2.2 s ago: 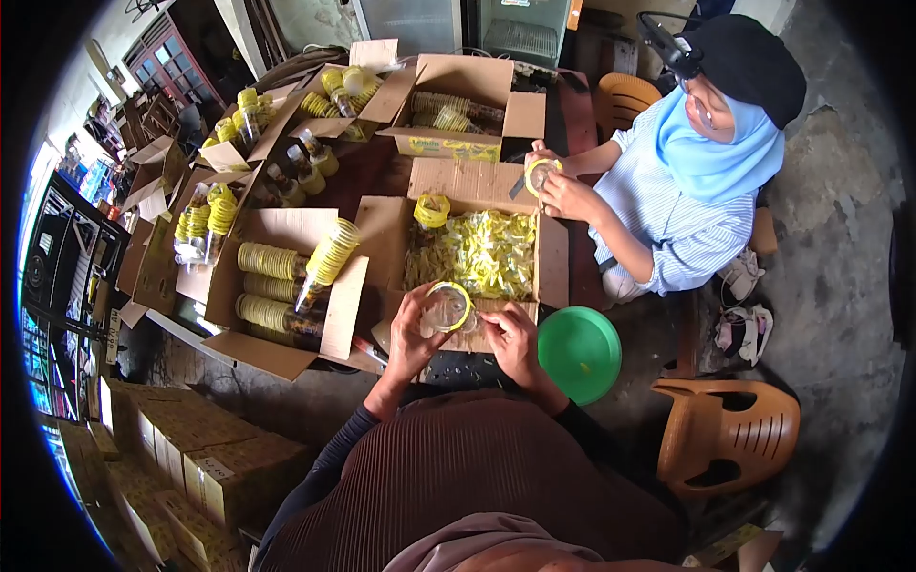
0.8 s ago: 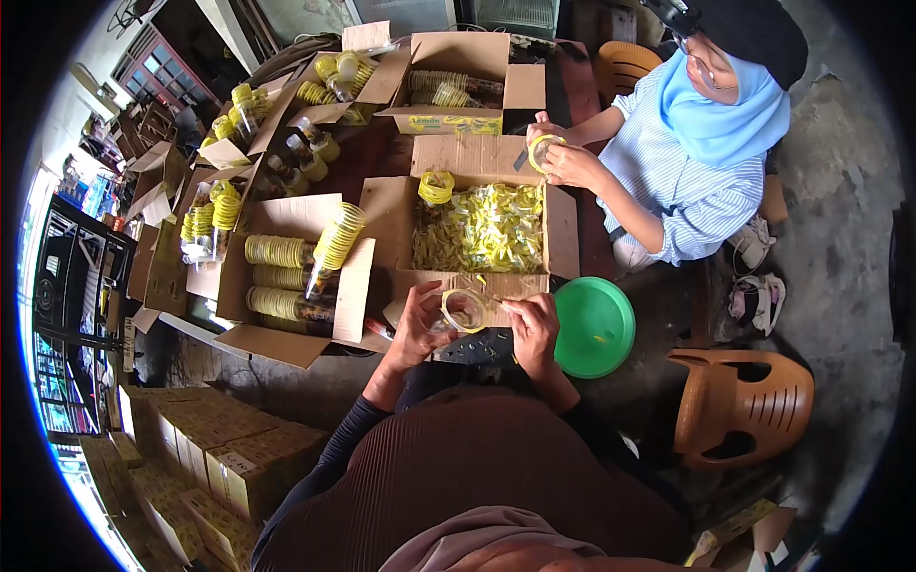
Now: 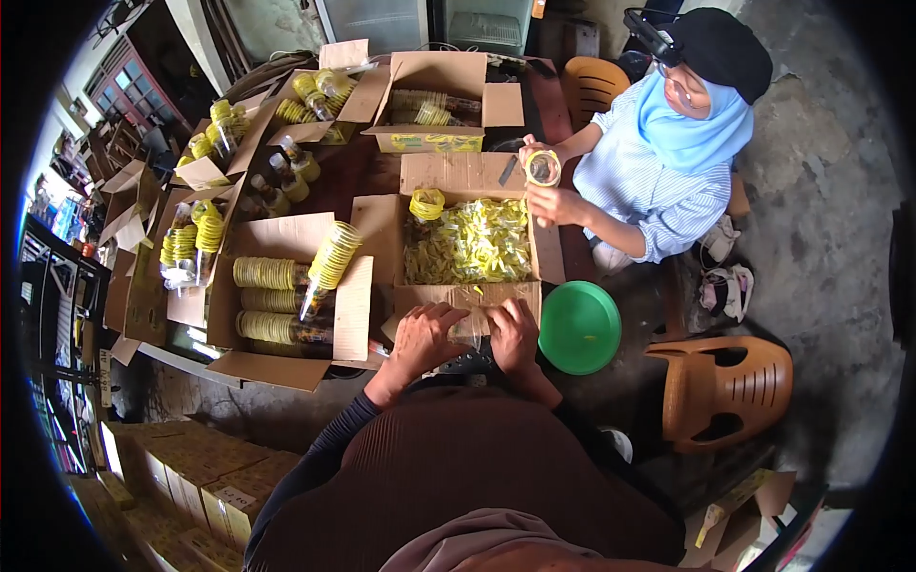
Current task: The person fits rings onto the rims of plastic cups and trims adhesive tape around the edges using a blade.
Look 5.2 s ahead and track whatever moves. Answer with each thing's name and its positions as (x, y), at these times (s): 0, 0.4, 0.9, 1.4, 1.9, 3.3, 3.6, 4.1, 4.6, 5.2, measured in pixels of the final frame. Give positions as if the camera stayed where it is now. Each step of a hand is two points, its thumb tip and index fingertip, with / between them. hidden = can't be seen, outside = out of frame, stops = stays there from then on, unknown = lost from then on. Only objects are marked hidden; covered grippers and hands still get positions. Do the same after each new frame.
clear plastic cup with yellow rim: (461, 323) (460, 317) (444, 316) (445, 333) (450, 342) (410, 420) (399, 403) (319, 224) (353, 184) (349, 232)
small metal blade: (481, 306) (480, 309) (462, 300) (457, 317) (484, 326) (532, 374) (521, 373) (486, 334) (483, 338) (474, 337)
left hand: (464, 343)/(464, 310) (454, 330)/(458, 300) (438, 328)/(443, 301) (436, 344)/(444, 320) (447, 348)/(458, 324) (424, 410)/(396, 399) (404, 387)/(375, 376) (331, 222)/(301, 205) (361, 188)/(346, 167) (359, 244)/(345, 219)
right hand: (494, 318)/(486, 309) (498, 321)/(491, 310) (474, 316)/(470, 308) (467, 334)/(466, 325) (495, 335)/(497, 334) (543, 381)/(546, 375) (531, 377)/(533, 372) (496, 342)/(500, 334) (490, 349)/(496, 343) (481, 347)/(486, 340)

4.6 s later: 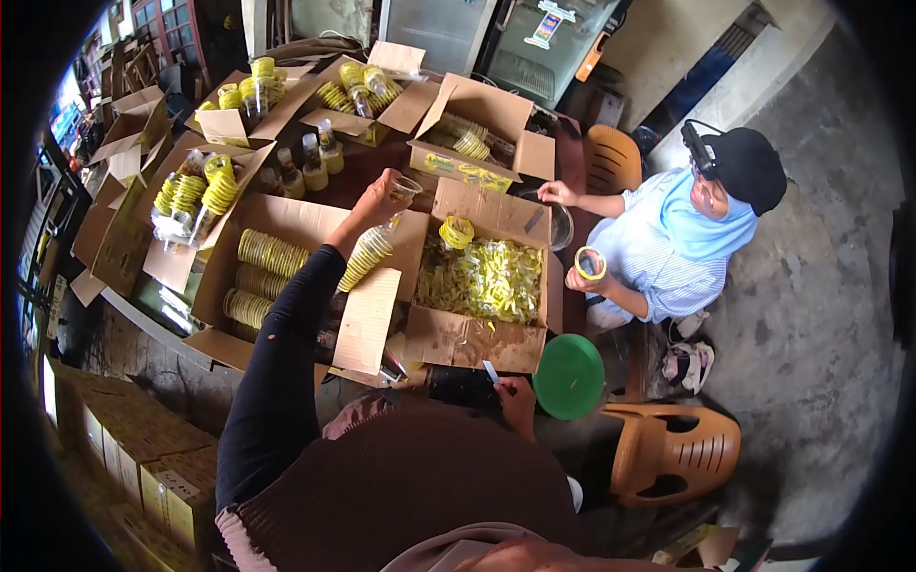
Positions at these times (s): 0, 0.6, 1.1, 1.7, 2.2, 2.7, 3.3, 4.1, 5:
clear plastic cup with yellow rim: (402, 193) (380, 239) stops
clear plastic cup with yellow rim: (457, 229) (457, 229) (457, 229) (455, 238) (440, 244) (441, 249) (435, 218) (473, 295) (588, 485)
small metal blade: (491, 372) (481, 370) (485, 347) (490, 340) (496, 335) (513, 334) (470, 342) (495, 330) (494, 330)
left hand: (409, 200)/(399, 174) (388, 254)/(376, 224) (436, 235)/(438, 210) (460, 249)/(449, 221) (442, 256)/(436, 224) (442, 265)/(434, 231) (445, 236)/(434, 198) (467, 315)/(479, 265) (496, 372)/(501, 348)
right hand: (496, 383)/(501, 379) (486, 380)/(491, 374) (494, 355)/(498, 351) (498, 347)/(502, 343) (502, 342)/(505, 339) (515, 327)/(518, 323) (479, 347)/(481, 341) (496, 336)/(511, 318) (575, 490)/(579, 498)

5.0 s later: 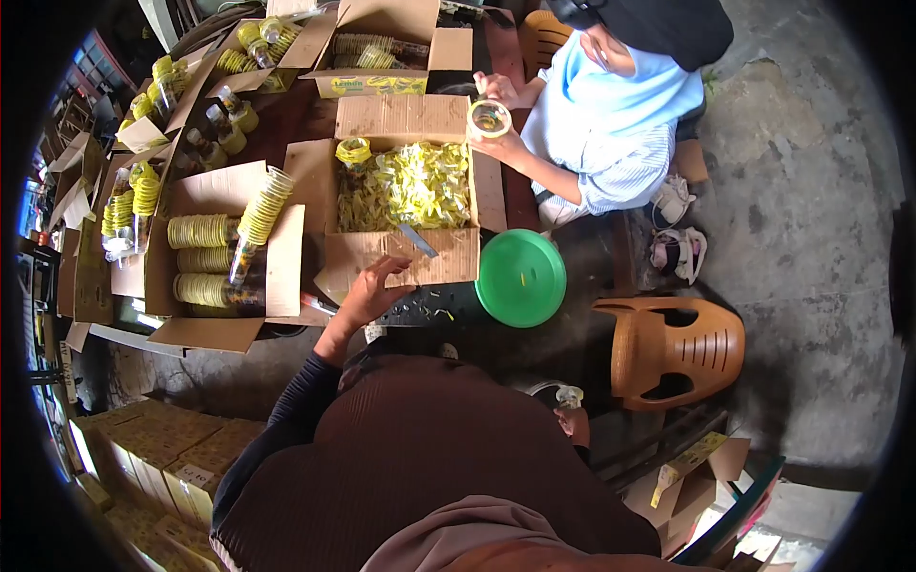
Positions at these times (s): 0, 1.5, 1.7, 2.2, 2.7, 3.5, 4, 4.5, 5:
clear plastic cup with yellow rim: (568, 399) (421, 331) (436, 323) (525, 307) (590, 343) (594, 386) (544, 321) (508, 337) (482, 352)
left hand: (410, 288)/(410, 260) (433, 342)/(417, 325) (448, 336)/(432, 317) (529, 331)/(521, 300) (533, 310)/(533, 291) (501, 308)/(503, 294) (519, 346)/(512, 300) (509, 351)/(502, 316) (493, 375)/(471, 337)
right hand: (554, 405)/(560, 414) (506, 282)/(503, 273) (504, 281)/(506, 280) (528, 335)/(529, 303) (567, 367)/(579, 350) (581, 394)/(587, 396) (542, 351)/(550, 325) (532, 320)/(543, 309) (485, 333)/(489, 327)

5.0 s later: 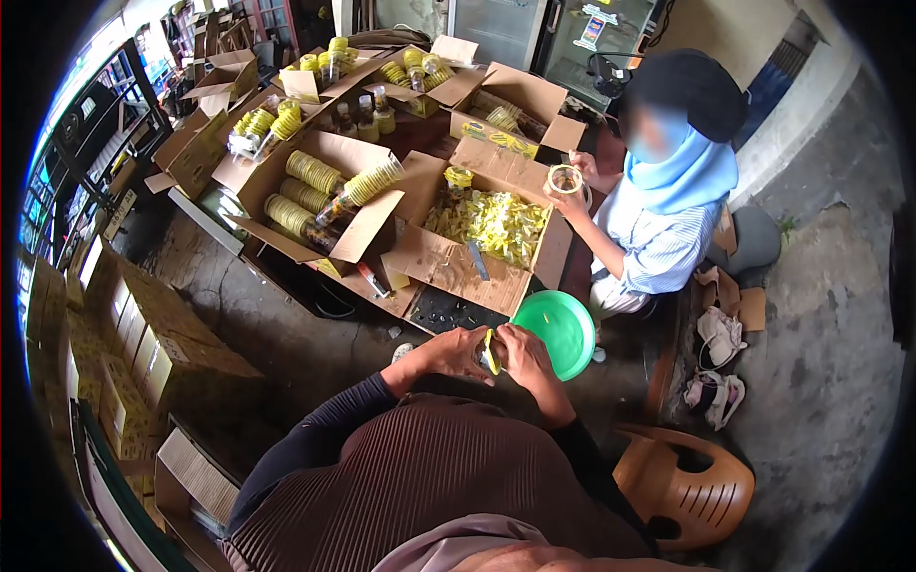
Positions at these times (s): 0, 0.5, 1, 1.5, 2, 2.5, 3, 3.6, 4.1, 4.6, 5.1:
clear plastic cup with yellow rim: (488, 352) (495, 334) (490, 303) (435, 218) (436, 222) (441, 225) (442, 211) (451, 203) (461, 214) (440, 212) (427, 204)
left hand: (487, 379)/(484, 341) (490, 352)/(487, 322) (480, 301)/(482, 279) (438, 238)/(438, 207) (440, 238)/(434, 201) (441, 243)/(441, 208) (441, 230)/(440, 200) (454, 217)/(452, 187) (464, 221)/(454, 203) (442, 220)/(433, 189) (435, 219)/(426, 189)
right hand: (498, 338)/(504, 334) (502, 307)/(498, 315) (518, 272)/(512, 277) (493, 230)/(505, 224) (504, 208)/(508, 202) (446, 217)/(458, 210) (443, 206)/(462, 204) (460, 183)/(466, 195) (478, 196)/(472, 207) (524, 209)/(519, 217) (496, 232)/(507, 220)

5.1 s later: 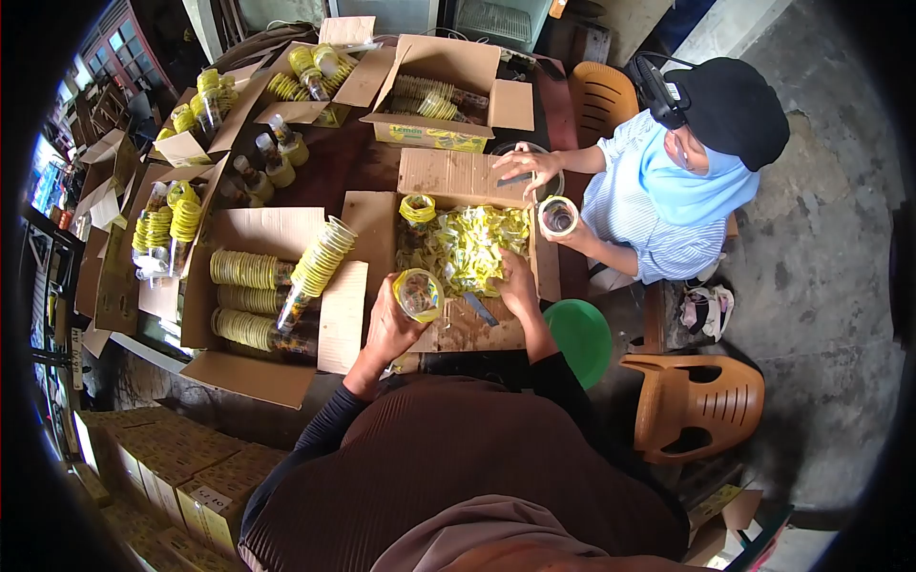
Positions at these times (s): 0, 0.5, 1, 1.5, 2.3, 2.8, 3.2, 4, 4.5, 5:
clear plastic cup with yellow rim: (417, 295) (445, 294) (446, 326) (454, 322) (466, 311) (425, 285) (439, 290) (455, 328) (458, 310) (451, 291)
left hand: (433, 309)/(407, 276) (452, 305)/(441, 267) (458, 356)/(457, 323) (453, 336)/(457, 307) (466, 312)/(458, 287) (440, 303)/(425, 265) (450, 303)/(434, 267) (456, 356)/(465, 313) (461, 336)/(464, 299) (452, 302)/(437, 280)
right hand: (488, 270)/(497, 251) (448, 287)/(463, 279) (445, 316)/(448, 305) (455, 312)/(464, 307) (492, 257)/(485, 260) (492, 265)/(500, 242) (485, 272)/(494, 266) (456, 319)/(464, 308) (469, 297)/(464, 277) (452, 254)/(445, 266)

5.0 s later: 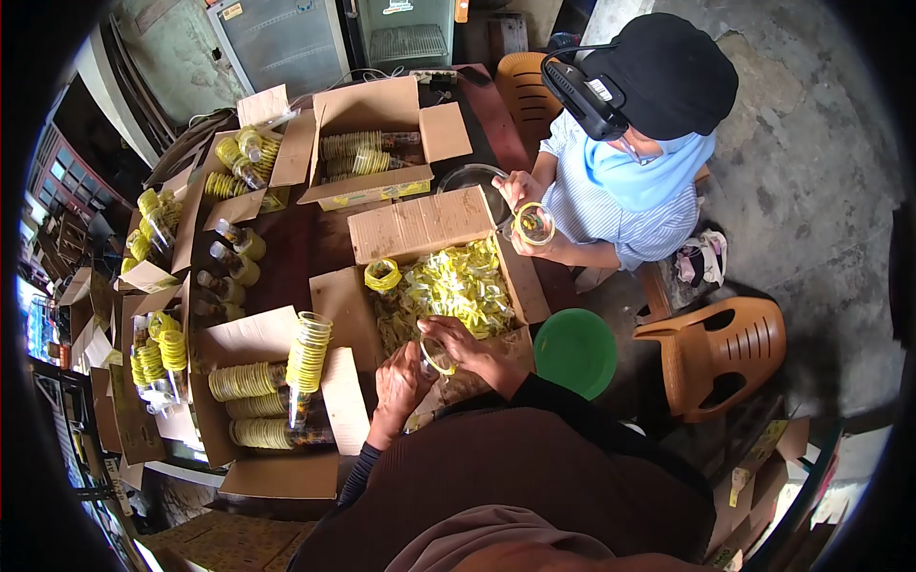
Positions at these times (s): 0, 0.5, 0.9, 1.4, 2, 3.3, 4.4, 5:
clear plastic cup with yellow rim: (435, 355) (423, 348) (421, 363) (413, 372) (429, 388) (441, 349) (471, 432) (614, 406)
small metal blade: (471, 358) (471, 358) (467, 350) (445, 366) (450, 395) (473, 353) (555, 448) (706, 395)
left hand: (439, 364)/(418, 349) (428, 363)/(400, 327) (432, 380)/(416, 342) (425, 386)/(404, 356) (439, 394)/(408, 373) (457, 359)/(441, 343) (495, 436)/(473, 417) (632, 413)/(616, 391)
right hand: (424, 319)/(422, 331) (453, 320)/(456, 312) (469, 352)/(474, 335) (462, 354)/(463, 349) (469, 384)/(464, 381) (469, 342)/(469, 337) (556, 446)/(557, 439) (700, 396)/(699, 395)

